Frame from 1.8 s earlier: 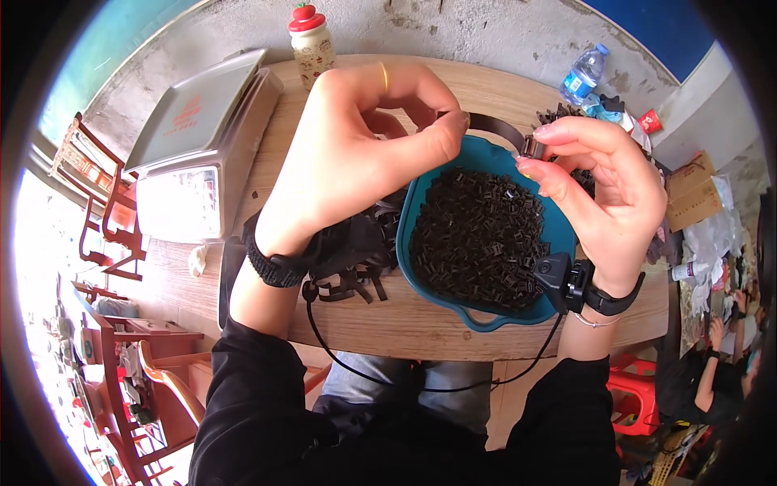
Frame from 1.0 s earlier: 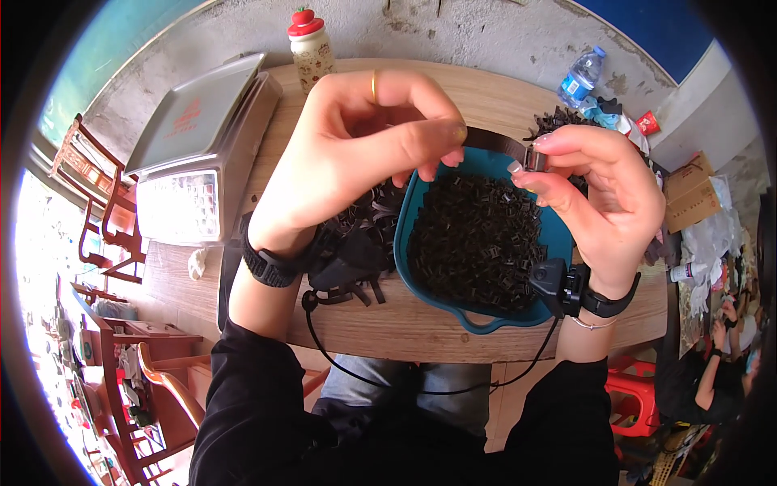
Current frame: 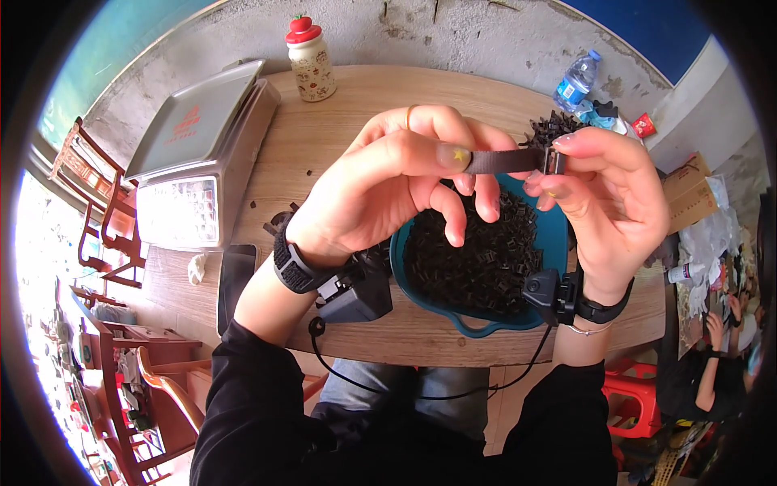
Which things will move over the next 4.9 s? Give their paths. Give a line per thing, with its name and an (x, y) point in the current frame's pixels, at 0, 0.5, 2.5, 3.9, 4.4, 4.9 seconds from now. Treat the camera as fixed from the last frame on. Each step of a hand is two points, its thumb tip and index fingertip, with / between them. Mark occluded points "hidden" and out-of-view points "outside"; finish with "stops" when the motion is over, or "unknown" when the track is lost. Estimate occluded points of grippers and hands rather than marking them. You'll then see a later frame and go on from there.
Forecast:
short dark brown strap: (500, 162) hidden hidden (539, 202) (497, 170) (455, 142)
small black plastic buckle: (554, 162) (533, 168) hidden (554, 203) (557, 173) (562, 183)
left hand: (439, 139)/(443, 182) (480, 170)/(505, 179) (446, 360)/(461, 357) (514, 190)/(516, 181) (553, 201)/(545, 170) (540, 191)/(545, 172)
right hand: (552, 176)/(570, 131) (534, 187)/(548, 141) (579, 191)/(581, 175) (546, 218)/(564, 173) (554, 200)/(564, 159) (545, 196)/(548, 151)

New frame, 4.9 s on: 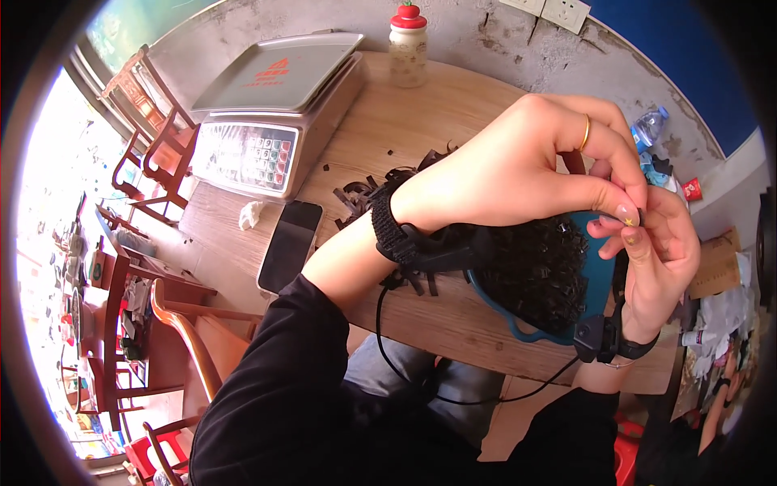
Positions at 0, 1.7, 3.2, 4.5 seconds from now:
short dark brown strap: (573, 162) (621, 209) (631, 209) (614, 169)
small black plastic buckle: (640, 217) (624, 213) (613, 197) (607, 175)
left hand: (628, 218)/(632, 205) (605, 200)/(606, 189) (576, 191)/(604, 173) (507, 151)/(500, 143)
right hand: (624, 224)/(630, 190) (624, 223)/(634, 195) (646, 207)/(619, 179) (617, 177)/(620, 182)

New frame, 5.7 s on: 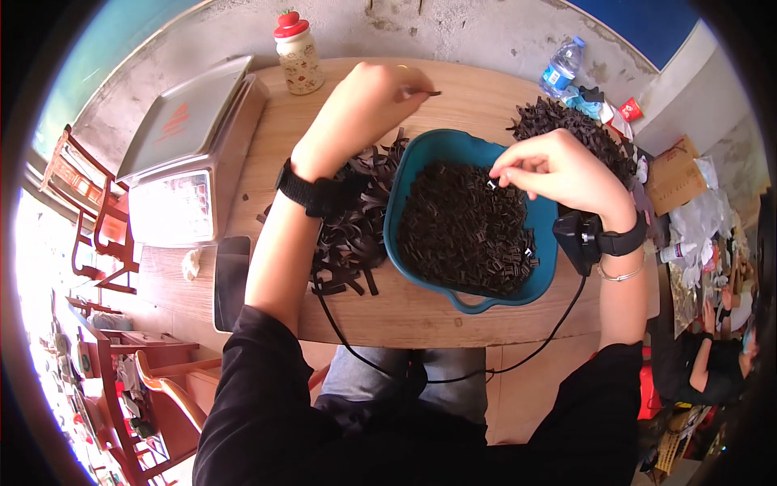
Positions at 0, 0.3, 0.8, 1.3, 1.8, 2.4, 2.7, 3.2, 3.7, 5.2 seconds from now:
short dark brown strap: (430, 94) (490, 95) (512, 103) (513, 92) (536, 131) (551, 146) (552, 139) (518, 104) (507, 96) (505, 112)
small black plastic buckle: (493, 183) (518, 108) (558, 135) (561, 150) (564, 162) (568, 167) (590, 149) (584, 150) (567, 165) (570, 164)
left hand: (420, 96)/(422, 90) (464, 104)/(477, 89) (498, 144)/(521, 126) (507, 150)/(536, 133) (523, 179)/(521, 152) (549, 184)/(535, 147) (529, 160)/(526, 130) (502, 167)/(534, 143) (498, 161)/(522, 135) (496, 182)/(528, 159)
right hand: (508, 178)/(499, 177) (544, 116)/(525, 113) (580, 130)/(564, 108) (563, 149)/(532, 100) (548, 203)/(537, 118) (542, 197)/(541, 118) (598, 159)/(582, 111) (583, 154)/(573, 121) (567, 191)/(570, 151) (559, 180)/(547, 134)

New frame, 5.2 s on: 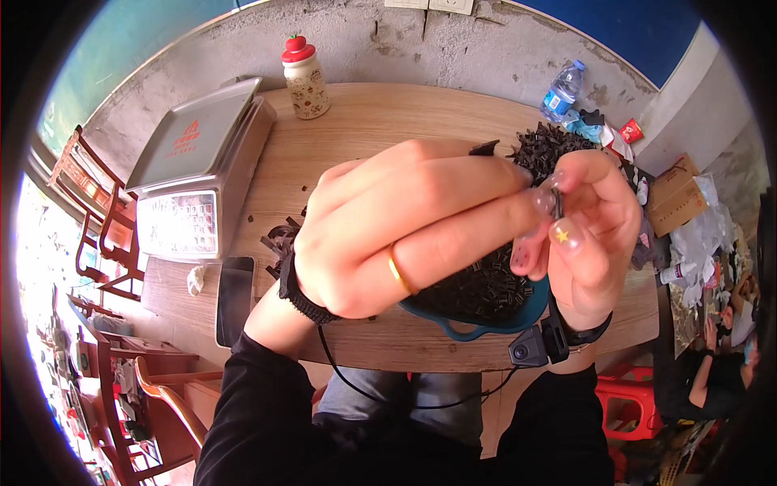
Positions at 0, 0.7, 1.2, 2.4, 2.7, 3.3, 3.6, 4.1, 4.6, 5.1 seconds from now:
short dark brown strap: (495, 153) (544, 178) (513, 170) (512, 201) (496, 202) (498, 213) (505, 209) (512, 200) (507, 191) hidden
small black plastic buckle: (557, 203) (560, 183) hidden (529, 208) (509, 210) (504, 222) (510, 215) (492, 202) (475, 189) hidden
left hand: (485, 220)/(513, 200) (473, 181)/(504, 158) (467, 181)/(482, 161) (469, 241)/(482, 196) (455, 253)/(473, 204) (460, 237)/(473, 204) (468, 234)/(474, 208) (465, 203)/(481, 181) (458, 199)/(465, 166) (482, 197)/(494, 166)
right hand: (544, 219)/(537, 173) (550, 190)/(549, 144) (506, 209)/(528, 155) (519, 234)/(546, 188) (496, 230)/(522, 187) (505, 237)/(512, 198) (511, 222)/(509, 191) (528, 199)/(518, 186) (554, 169)/(527, 157) (510, 188)/(485, 167)

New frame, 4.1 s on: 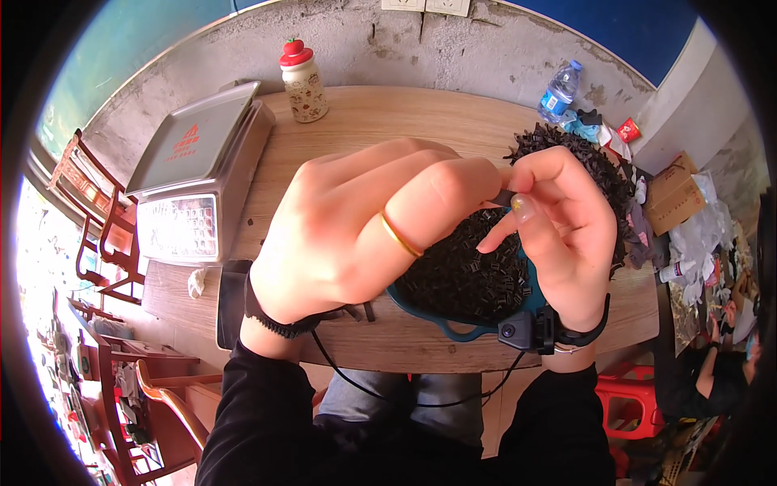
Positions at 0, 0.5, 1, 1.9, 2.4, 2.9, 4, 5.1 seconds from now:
small black plastic buckle: (481, 200) (463, 187) hidden hidden hidden hidden hidden hidden
short dark brown strap: hidden hidden hidden hidden hidden (437, 126) (519, 202) (452, 230)
small black plastic buckle: hidden hidden hidden hidden hidden (498, 163) (530, 205) (534, 213)
left hand: (455, 202)/(468, 180) (447, 198)/(452, 165) (471, 196)/(481, 164) (385, 185)/(385, 179) (393, 178)/(392, 179) (425, 132)/(428, 127) (501, 209)/(487, 206) (498, 208)/(497, 202)
right hand: (518, 197)/(507, 184) (542, 166)/(516, 155) (499, 186)/(474, 166) (542, 199)/(538, 179) (503, 274)/(499, 265) (508, 172)/(501, 171) (520, 235)/(547, 210) (525, 219)/(555, 179)

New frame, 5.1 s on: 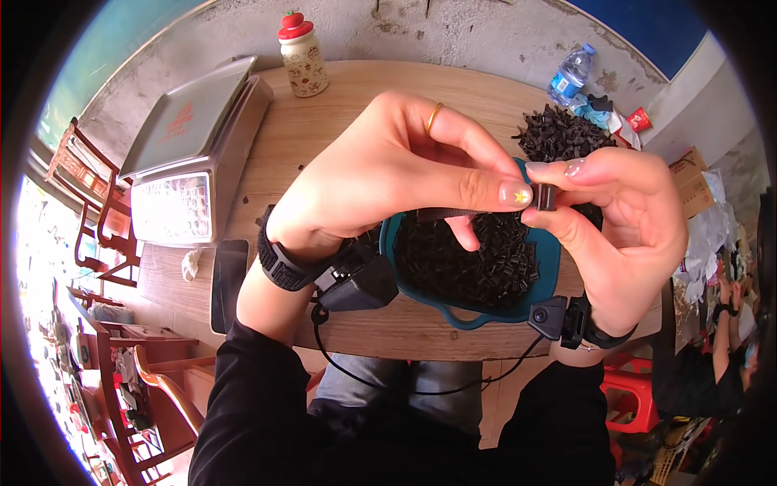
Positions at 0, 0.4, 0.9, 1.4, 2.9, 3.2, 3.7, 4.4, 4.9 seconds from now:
short dark brown strap: (455, 213) (438, 210) (510, 180) (501, 225) hidden hidden hidden hidden hidden
small black plastic buckle: (546, 197) (530, 199) (523, 203) (561, 205) hidden hidden hidden hidden hidden
left hand: (507, 190)/(506, 183) (500, 193)/(494, 186) (505, 225)/(501, 168) (524, 223)/(537, 198) (480, 184)/(476, 176) (526, 167)/(514, 162) (515, 165)/(517, 152) (534, 179)/(518, 143) (507, 209)/(491, 177)
right hand: (536, 204)/(572, 160) (532, 207)/(561, 172) (520, 213)/(549, 170) (561, 221)/(594, 150) (507, 194)/(550, 160) (586, 171)/(593, 139) (607, 167)/(603, 135) (613, 161)/(588, 121) (619, 186)/(599, 152)

